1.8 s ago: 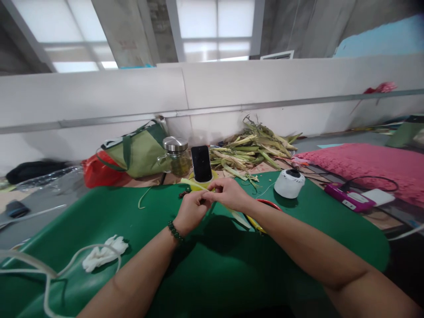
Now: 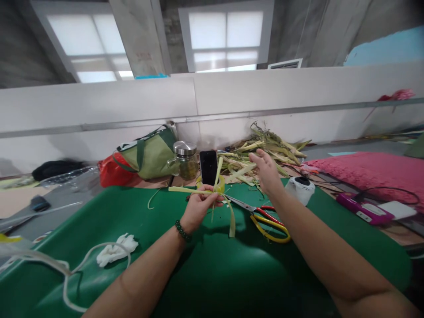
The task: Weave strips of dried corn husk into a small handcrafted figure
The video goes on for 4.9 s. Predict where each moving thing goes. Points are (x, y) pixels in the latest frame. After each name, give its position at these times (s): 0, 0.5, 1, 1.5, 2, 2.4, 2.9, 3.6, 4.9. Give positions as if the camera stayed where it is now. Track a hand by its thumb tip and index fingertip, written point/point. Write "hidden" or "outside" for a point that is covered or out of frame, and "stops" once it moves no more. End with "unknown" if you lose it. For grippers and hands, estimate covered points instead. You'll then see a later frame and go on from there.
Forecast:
woven corn husk strips: (217, 192) (214, 192) (215, 193) (211, 191) (210, 192) (209, 193) (212, 194) (215, 199) (226, 202)
left hand: (222, 192)/(215, 192) (223, 194)/(213, 199) (214, 188)/(223, 195) (212, 186)/(219, 191) (214, 185)/(217, 191) (213, 185)/(214, 194) (222, 193)/(222, 197) (231, 205)/(228, 207) (240, 214)/(238, 220)
right hand: (252, 153)/(254, 150) (217, 190)/(215, 193) (221, 190)/(215, 191) (228, 185)/(228, 190) (213, 197)/(212, 199) (216, 199)/(219, 203) (219, 198)/(222, 204) (215, 202)/(213, 191) (220, 187)/(219, 189)

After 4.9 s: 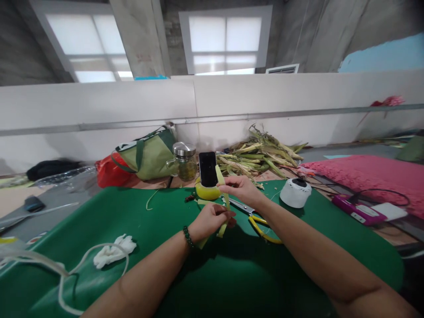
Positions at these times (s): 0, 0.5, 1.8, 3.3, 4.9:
woven corn husk strips: (225, 203) (220, 202) (211, 199) (211, 194) (209, 198)
left hand: (239, 215)/(237, 220) (230, 205)/(229, 214) (214, 192)/(216, 196) (218, 192)/(222, 199) (215, 186)/(217, 191)
right hand: (219, 188)/(218, 190) (231, 173)/(230, 178) (219, 204)/(212, 205) (211, 196)/(218, 207) (208, 206)/(207, 207)

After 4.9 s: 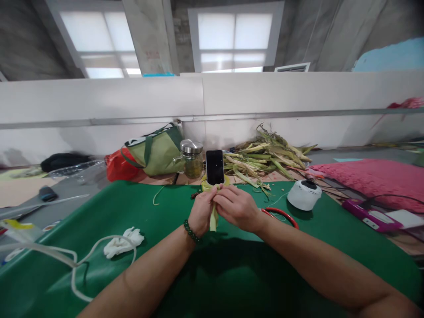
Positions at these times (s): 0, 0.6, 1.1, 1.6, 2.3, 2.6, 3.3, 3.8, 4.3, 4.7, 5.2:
woven corn husk strips: (216, 195) (219, 197) (215, 200) (218, 200) (222, 192) (223, 189) (215, 191) (212, 195) (216, 192) stops
right hand: (215, 203)/(214, 204) (220, 199)/(221, 200) (215, 201)/(216, 200) (219, 202)/(217, 204) (225, 186)/(231, 200) (228, 186)/(230, 196) (220, 192)/(223, 189) (210, 212)/(216, 204) (221, 191)/(227, 201) stops

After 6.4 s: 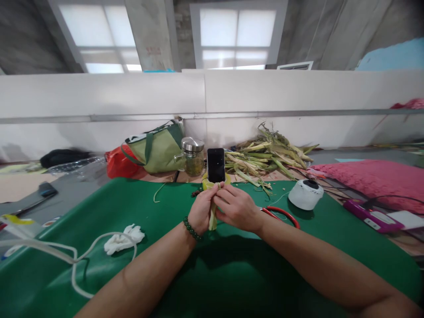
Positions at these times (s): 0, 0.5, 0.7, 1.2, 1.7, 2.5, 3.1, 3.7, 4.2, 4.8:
woven corn husk strips: (216, 193) (219, 196) (222, 191) (225, 190) (224, 190) (228, 193) (221, 196) (217, 196) (217, 195) (227, 192)
right hand: (214, 206)/(212, 202) (220, 196)/(221, 202) (223, 188)/(226, 196) (226, 185)/(237, 198) (230, 181)/(234, 189) (233, 188)/(234, 192) (226, 200)/(221, 202) (225, 203)/(217, 201) (222, 200)/(218, 201) (228, 191)/(233, 195)

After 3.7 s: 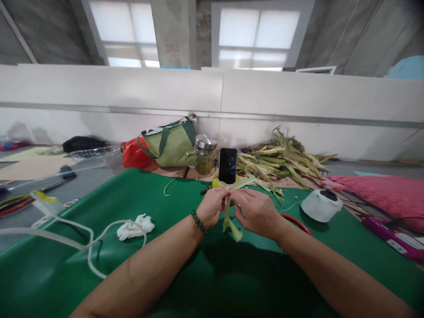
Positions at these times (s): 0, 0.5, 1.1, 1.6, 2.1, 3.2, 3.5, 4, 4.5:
woven corn husk strips: (229, 195) (229, 194) (239, 193) (233, 190) (231, 190) (237, 195) (237, 195) (239, 199) (245, 205)
left hand: (237, 185)/(232, 193) (239, 186)/(237, 195) (248, 195)/(248, 202) (241, 189)/(239, 194) (241, 190)/(239, 192) (236, 202)/(238, 209) (233, 203)/(238, 211) (233, 207)/(234, 214) (244, 211)/(247, 221)
right hand: (237, 204)/(229, 201) (234, 200)/(229, 200) (241, 192)/(245, 197) (250, 188)/(248, 190) (238, 200)/(232, 202) (240, 196)/(246, 205) (239, 195)/(239, 191) (239, 195)/(245, 201) (251, 181)/(255, 193)

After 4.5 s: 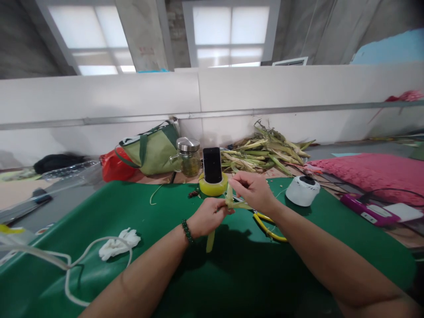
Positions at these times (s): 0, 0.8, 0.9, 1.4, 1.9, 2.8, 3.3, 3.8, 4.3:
woven corn husk strips: (229, 203) (230, 204) (231, 205) (227, 200) (221, 197) (213, 194) (212, 192) (209, 189) (222, 191)
left hand: (229, 209)/(233, 218) (242, 208)/(240, 214) (243, 210)/(239, 217) (240, 209)/(239, 212) (237, 204)/(233, 211) (221, 188)/(218, 192) (216, 183)/(220, 188) (212, 180)/(214, 183) (227, 191)/(224, 193)
right hand: (231, 179)/(236, 190) (227, 190)/(230, 199) (229, 189)/(231, 198) (223, 200)/(230, 200) (223, 193)/(227, 197) (238, 179)/(234, 181) (213, 211)/(214, 212) (219, 193)/(220, 201) (225, 181)/(227, 188)

